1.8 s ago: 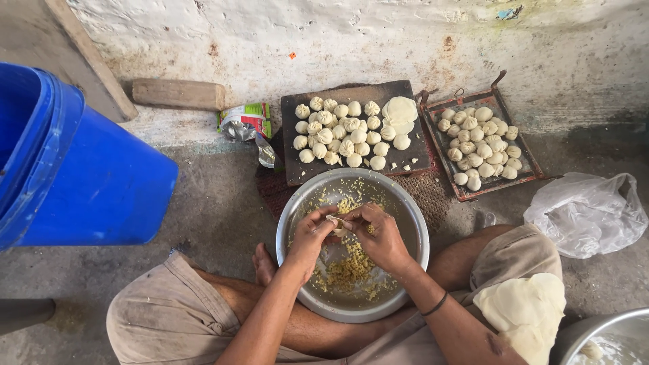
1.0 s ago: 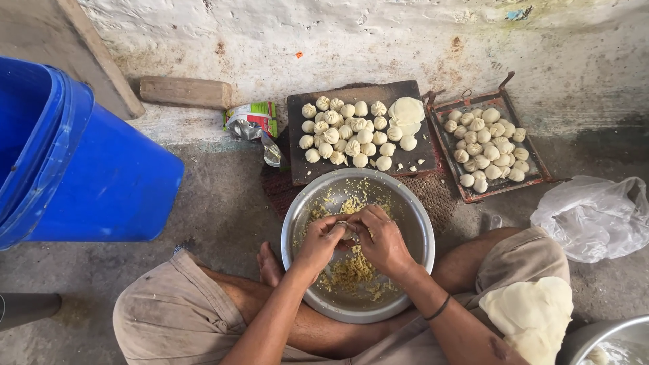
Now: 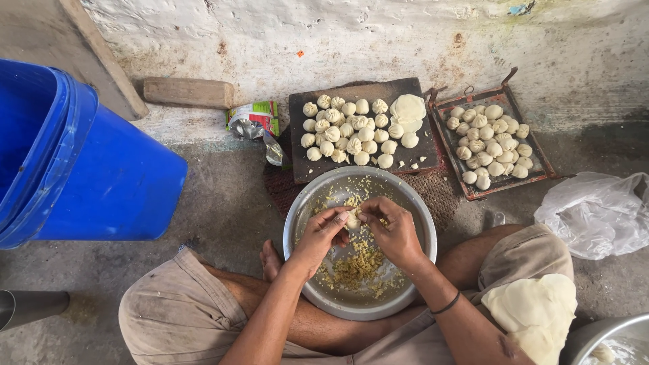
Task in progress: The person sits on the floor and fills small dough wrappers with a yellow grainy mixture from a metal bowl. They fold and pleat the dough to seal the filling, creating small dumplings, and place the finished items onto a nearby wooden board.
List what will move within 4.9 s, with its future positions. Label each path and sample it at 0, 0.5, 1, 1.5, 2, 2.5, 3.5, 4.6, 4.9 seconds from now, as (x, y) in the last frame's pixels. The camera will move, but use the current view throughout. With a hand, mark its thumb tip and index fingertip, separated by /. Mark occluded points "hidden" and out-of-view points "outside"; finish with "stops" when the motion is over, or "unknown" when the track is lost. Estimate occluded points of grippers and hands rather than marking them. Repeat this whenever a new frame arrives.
dough wrapper dumpling: (352, 218) (344, 225) (339, 235) (401, 155) (378, 124) stops
dough wrapper dumpling: (409, 108) (409, 108) (409, 108) (409, 108) (409, 108) (408, 98) (356, 190) (349, 194) (340, 204)
flat dough wrapper: hidden hidden hidden hidden hidden hidden (365, 190) (386, 182) (432, 121)
left hand: (344, 217)/(354, 211) (337, 213)/(351, 221) (338, 210)/(347, 219) (353, 211)/(356, 215) (360, 213)/(363, 211) (358, 213)/(362, 210) (330, 195)/(343, 197) (332, 199)/(338, 196) (327, 200)/(335, 196)
right hand: (366, 219)/(363, 211) (353, 226)/(351, 223) (346, 240)/(347, 220) (398, 159)/(401, 160) (428, 111)/(428, 101) (421, 96)/(426, 99) (373, 185)/(372, 174) (409, 175)/(404, 178) (427, 144)/(425, 138)

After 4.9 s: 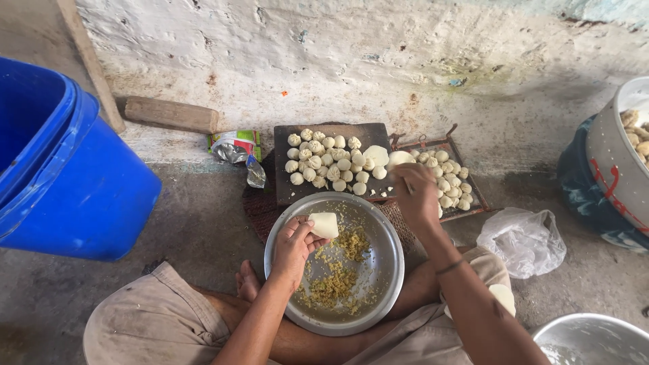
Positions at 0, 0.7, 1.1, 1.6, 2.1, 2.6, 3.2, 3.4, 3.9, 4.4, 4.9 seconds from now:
dough wrapper dumpling: (322, 225) (317, 229) (310, 233) (315, 239) (315, 233) (314, 237) (313, 241) (317, 244) stops
flat dough wrapper: (401, 160) (378, 175) stops
left hand: (310, 221)/(316, 219) (306, 221)/(319, 221) (312, 226)/(321, 224) (312, 237)/(318, 229) (315, 238)/(320, 227) (310, 233)/(311, 228) (311, 242)/(314, 235) (315, 247)/(320, 237) (319, 243)/(324, 235) stops
right hand: (397, 178)/(395, 173) (347, 224)/(345, 217) (351, 272)/(336, 255) (338, 238)/(333, 224) (331, 237)/(324, 227) (349, 237)/(348, 229) (339, 241)/(333, 241) (329, 242)/(326, 236) (335, 251)/(329, 235) (336, 240)/(331, 234) (337, 242)/(333, 236)

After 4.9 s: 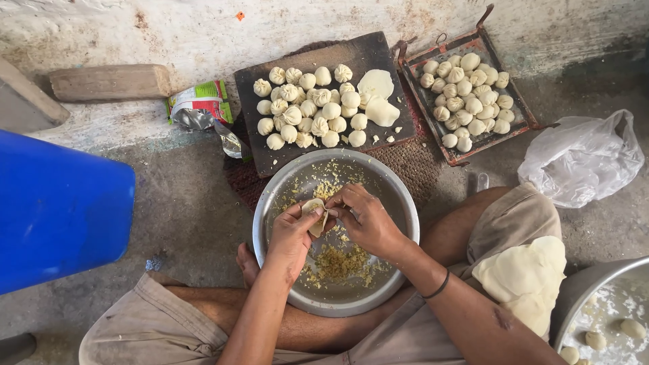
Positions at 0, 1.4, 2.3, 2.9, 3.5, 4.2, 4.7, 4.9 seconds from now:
left hand: (318, 208)/(324, 202) (323, 220)/(331, 209) (320, 220)/(325, 210) (323, 219)/(318, 194) (320, 214)/(327, 205) (325, 221)/(331, 205) (318, 209)/(332, 208) (317, 203)/(330, 224)
right hand: (336, 211)/(330, 205) (337, 223)/(331, 218) (330, 223)/(328, 212) (341, 211)/(335, 207) (335, 216)/(332, 211) (337, 218)/(332, 209) (340, 215)/(334, 210) (329, 231)/(334, 225)

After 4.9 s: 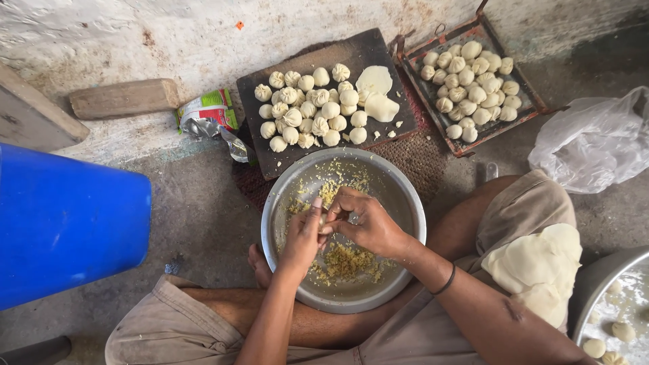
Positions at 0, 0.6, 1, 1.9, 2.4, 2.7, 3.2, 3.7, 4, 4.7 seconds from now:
dough wrapper dumpling: (324, 222) (336, 197) (350, 115) hidden hidden hidden hidden hidden hidden hidden
dough wrapper dumpling: (373, 81) (373, 81) (373, 81) (380, 74) (374, 62) (300, 202) (302, 207) (311, 210) stops
left hand: (318, 202)/(333, 222) (302, 192)/(319, 192) (325, 197)/(332, 192) (337, 196)/(345, 190) (334, 202)/(341, 197) (290, 193)/(305, 184) (304, 206)/(305, 197) (311, 212)/(316, 196) (309, 209)/(314, 192) (314, 217)/(315, 198)
right hand: (330, 229)/(335, 223) (333, 204)/(335, 191) (345, 117)/(356, 106) (389, 77)/(399, 69) (368, 70)/(376, 51) (332, 196)/(322, 179) (355, 257)/(345, 247) (318, 210)/(304, 200) (321, 214)/(309, 203) (331, 213)/(328, 205)

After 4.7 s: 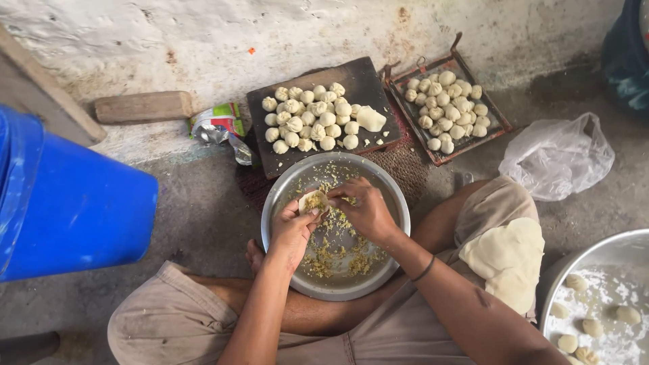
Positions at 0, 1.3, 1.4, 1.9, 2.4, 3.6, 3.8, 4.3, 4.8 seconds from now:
dough wrapper dumpling: (313, 204) (322, 209) (321, 209) (324, 212) (323, 214) (322, 207) stops
left hand: (316, 210)/(316, 194) (321, 203)/(329, 198) (320, 204)/(328, 200) (323, 211)/(330, 204) (323, 211)/(329, 204) (316, 205)/(320, 195) (318, 206)/(325, 200) stops

